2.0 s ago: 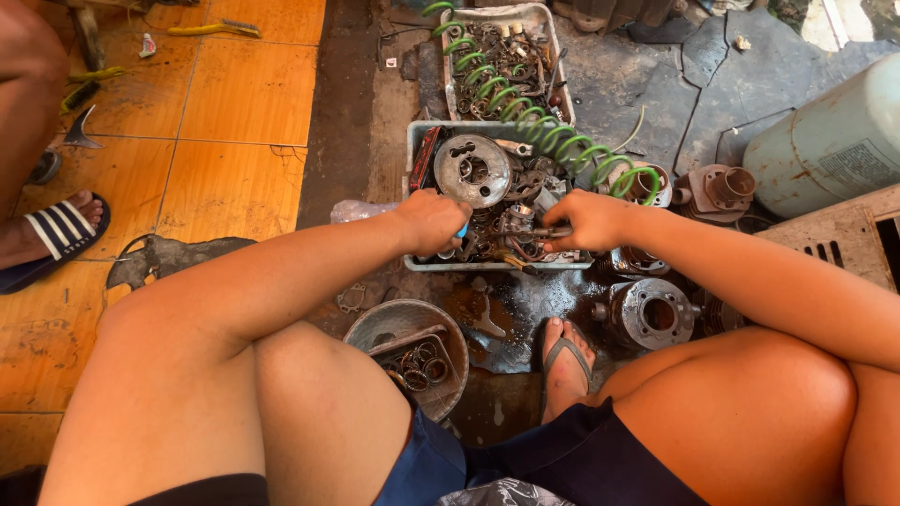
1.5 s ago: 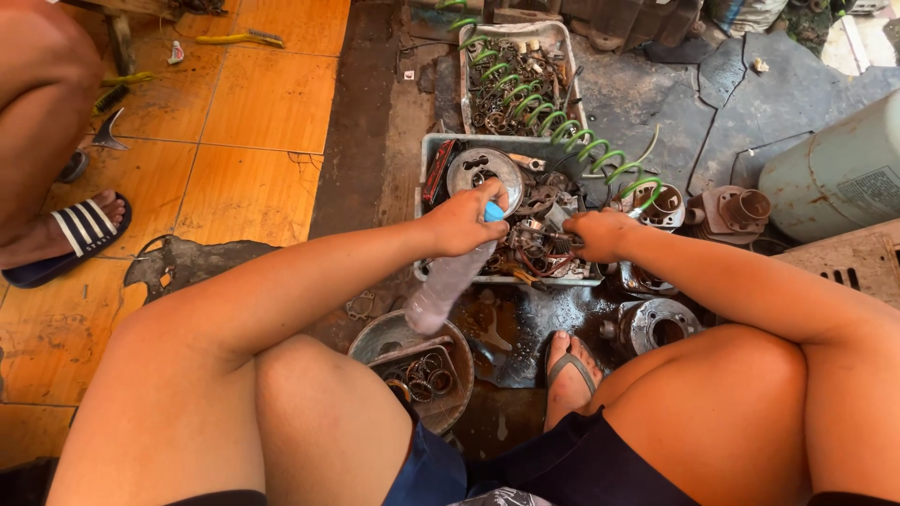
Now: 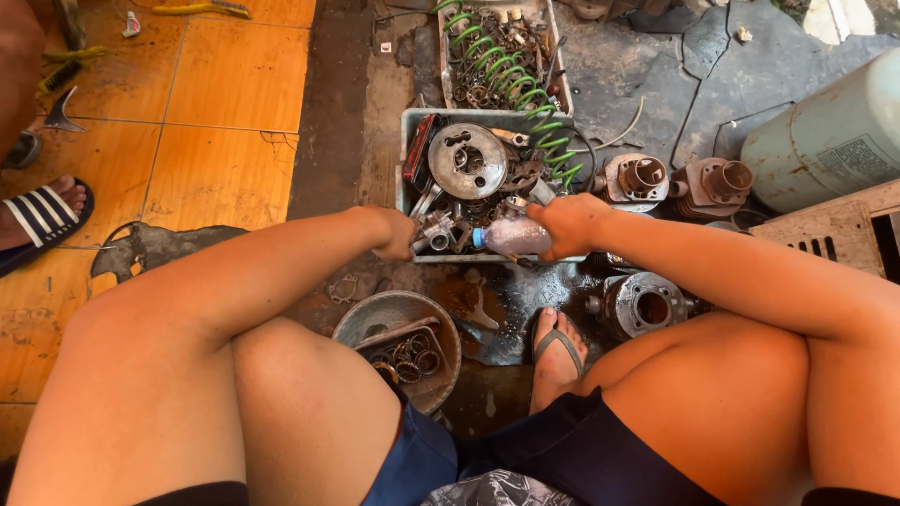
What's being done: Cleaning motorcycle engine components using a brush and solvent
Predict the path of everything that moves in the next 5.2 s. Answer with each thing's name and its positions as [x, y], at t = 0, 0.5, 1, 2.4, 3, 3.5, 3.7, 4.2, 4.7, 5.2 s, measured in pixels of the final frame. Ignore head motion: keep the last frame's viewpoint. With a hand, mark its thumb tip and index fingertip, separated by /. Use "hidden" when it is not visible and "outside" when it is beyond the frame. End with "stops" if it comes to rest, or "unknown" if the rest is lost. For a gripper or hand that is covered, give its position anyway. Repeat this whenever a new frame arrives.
clear plastic bottle with blue cap: [529, 238] [521, 225] [506, 231] [504, 231] [504, 232] [506, 233] [506, 232] [506, 231] [515, 226] [518, 226]
left hand: [412, 253]/[400, 248] [415, 245]/[428, 210] [421, 246]/[432, 216] [416, 240]/[424, 223] [416, 240]/[425, 223] [417, 239]/[425, 224] [416, 239]/[425, 225] [419, 248]/[424, 225] [431, 230]/[424, 223] [446, 217]/[431, 234]
right hand: [544, 260]/[537, 221] [538, 245]/[533, 207] [521, 253]/[517, 217] [517, 248]/[515, 221] [517, 250]/[513, 221] [517, 252]/[514, 222] [517, 251]/[513, 221] [515, 252]/[512, 221] [521, 246]/[520, 214] [519, 252]/[517, 214]

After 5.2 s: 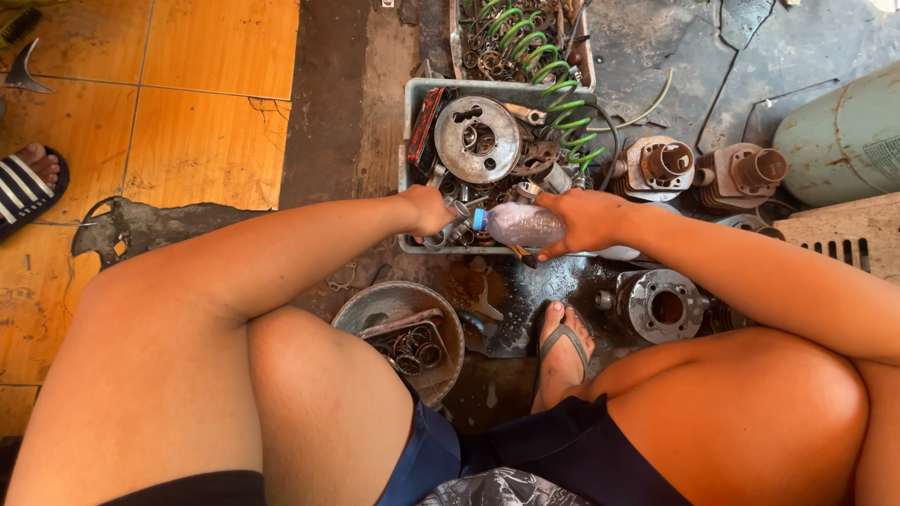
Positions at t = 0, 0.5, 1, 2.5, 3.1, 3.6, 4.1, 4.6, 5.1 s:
clear plastic bottle with blue cap: [536, 226] [524, 235] [526, 211] [384, 280] [389, 252] stops
metal air blow gun with green coiled hose: hidden hidden hidden [555, 223] [544, 208] [542, 216] stops
left hand: [456, 210]/[438, 226] [446, 215]/[431, 215] [461, 234]/[440, 236] [469, 252]/[440, 241] [463, 250]/[450, 243] [466, 252]/[458, 238] stops
right hand: [536, 256]/[535, 211] [518, 266]/[527, 224] [511, 235]/[522, 199] [581, 220]/[546, 210] [526, 221]/[525, 215] [541, 223]/[532, 218] stops

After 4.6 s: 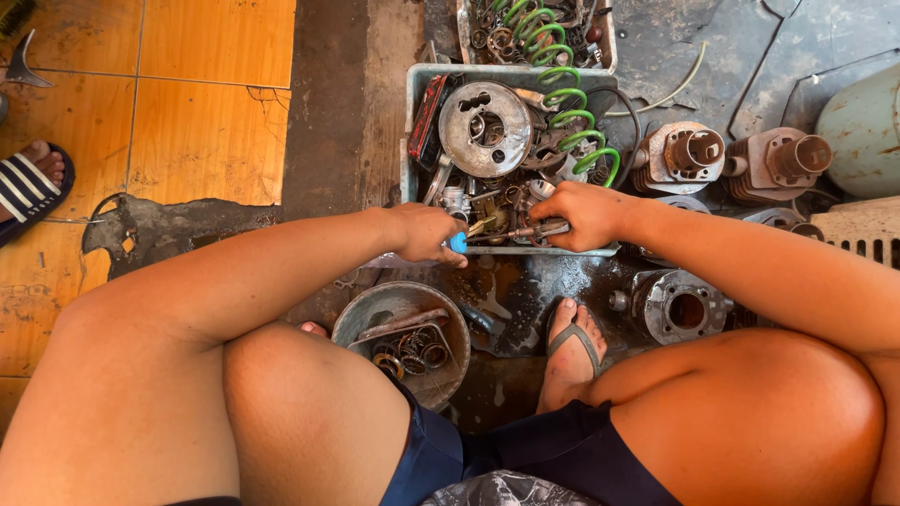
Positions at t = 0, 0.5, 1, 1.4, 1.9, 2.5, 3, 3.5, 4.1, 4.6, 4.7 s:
clear plastic bottle with blue cap: [392, 257] [392, 258] [392, 259] [393, 260] [393, 260] [393, 263] [393, 263] [390, 261] [384, 297] [403, 326] [403, 328]
metal air blow gun with green coiled hose: [548, 228] [548, 228] [549, 229] [550, 230] [549, 230] [548, 231] [548, 231] [545, 231] [542, 234] [538, 244] [537, 244]
left hand: [466, 263]/[460, 239] [465, 261]/[460, 238] [465, 261]/[459, 239] [466, 261]/[456, 241] [465, 259]/[448, 245] [465, 262]/[442, 247] [465, 262]/[442, 246] [463, 266]/[439, 248] [469, 275]/[454, 257] [468, 287]/[448, 280] [461, 297]/[449, 279]
right hand: [549, 237]/[535, 233] [549, 237]/[535, 231] [549, 237]/[534, 232] [550, 238]/[534, 233] [549, 239]/[535, 232] [547, 240]/[533, 232] [547, 240]/[533, 233] [544, 240]/[530, 233] [540, 244]/[528, 237] [537, 252]/[527, 249] [537, 253]/[527, 251]

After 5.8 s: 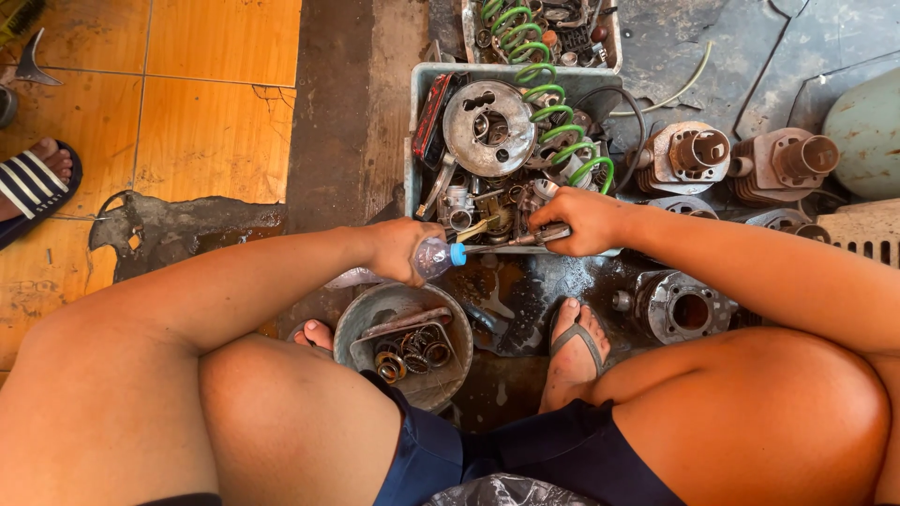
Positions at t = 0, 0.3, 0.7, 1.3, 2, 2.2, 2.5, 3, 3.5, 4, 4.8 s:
metal air blow gun with green coiled hose: [550, 233] [550, 234] [551, 234] [551, 236] [552, 235] [552, 235] [552, 235] [552, 235] [542, 226] [533, 218] [536, 217]
left hand: [422, 286]/[441, 256] [422, 286]/[440, 254] [423, 286]/[439, 254] [423, 287]/[438, 253] [422, 289]/[436, 255] [421, 289]/[435, 256] [421, 288]/[434, 257] [422, 286]/[434, 254] [422, 282]/[427, 249] [422, 275]/[419, 242] [416, 277]/[417, 247]
right hand: [548, 243]/[533, 240] [548, 244]/[534, 240] [548, 242]/[534, 238] [549, 243]/[533, 241] [549, 243]/[531, 242] [548, 243]/[532, 241] [547, 243]/[533, 243] [547, 244]/[534, 242] [541, 237]/[530, 234] [531, 229]/[522, 226] [533, 230]/[527, 231]

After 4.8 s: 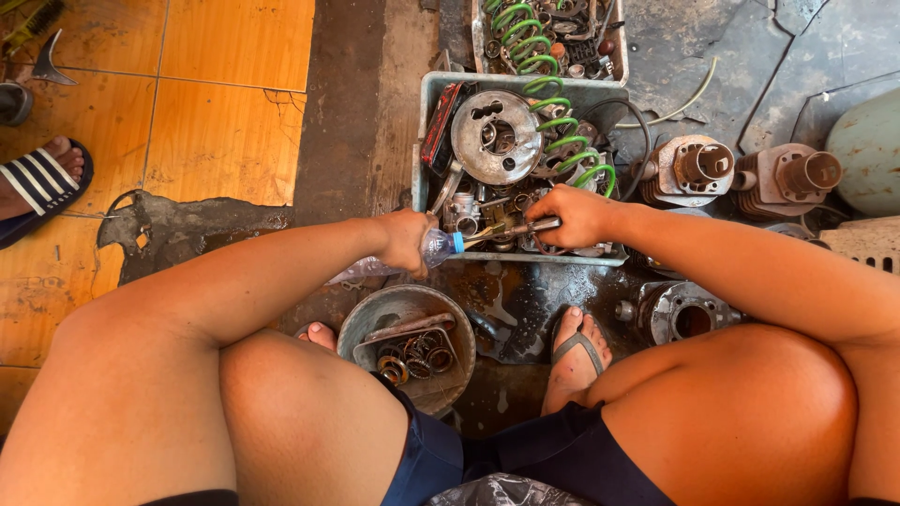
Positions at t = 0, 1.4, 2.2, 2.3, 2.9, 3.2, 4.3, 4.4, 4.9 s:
clear plastic bottle with blue cap: [391, 259] [386, 255] [385, 254] [387, 253] [384, 252] [383, 253] [404, 237] stops
metal air blow gun with green coiled hose: [541, 224] [551, 212] [553, 218] [555, 219] [556, 224] [556, 225] [561, 233] stops
left hand: [421, 280]/[423, 251] [424, 269]/[414, 241] [432, 259]/[419, 239] [437, 254]/[424, 231] [432, 255]/[418, 234] [433, 254]/[421, 235] [448, 228]/[438, 220] stops
right hand: [538, 237]/[532, 237] [553, 225]/[546, 217] [555, 227]/[548, 220] [558, 227]/[551, 219] [560, 232]/[552, 223] [561, 232]/[553, 223] [567, 241]/[556, 231] stops

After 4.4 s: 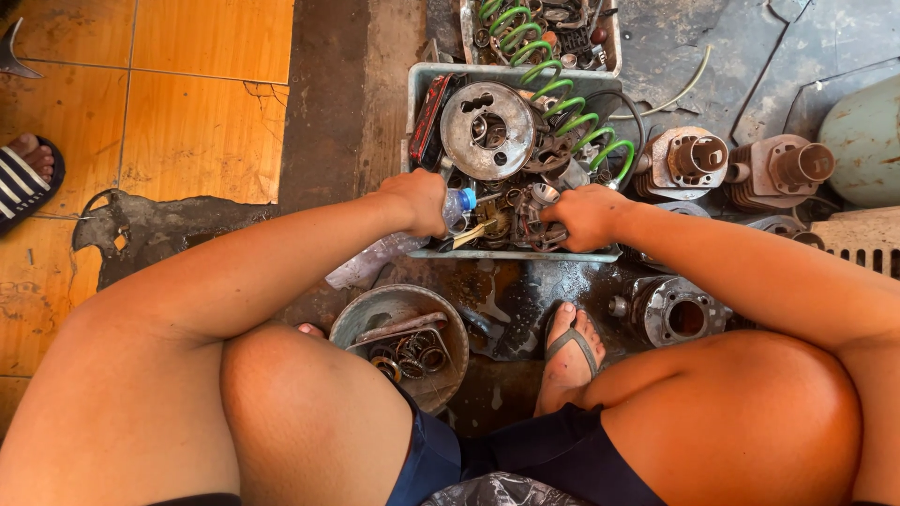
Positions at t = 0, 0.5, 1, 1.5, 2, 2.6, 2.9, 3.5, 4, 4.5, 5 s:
clear plastic bottle with blue cap: [394, 242] [390, 243] [387, 243] [396, 240] [406, 227] [400, 231] [399, 231] [399, 231] [380, 228] [352, 224] [397, 241]
left hand: [443, 233]/[431, 223] [437, 237]/[426, 220] [438, 236]/[426, 223] [440, 255]/[438, 212] [426, 257]/[445, 215] [423, 260]/[442, 221] [422, 260]/[441, 220] [420, 260]/[438, 221] [415, 267]/[414, 240] [402, 259]/[395, 232] [415, 264]/[425, 227]

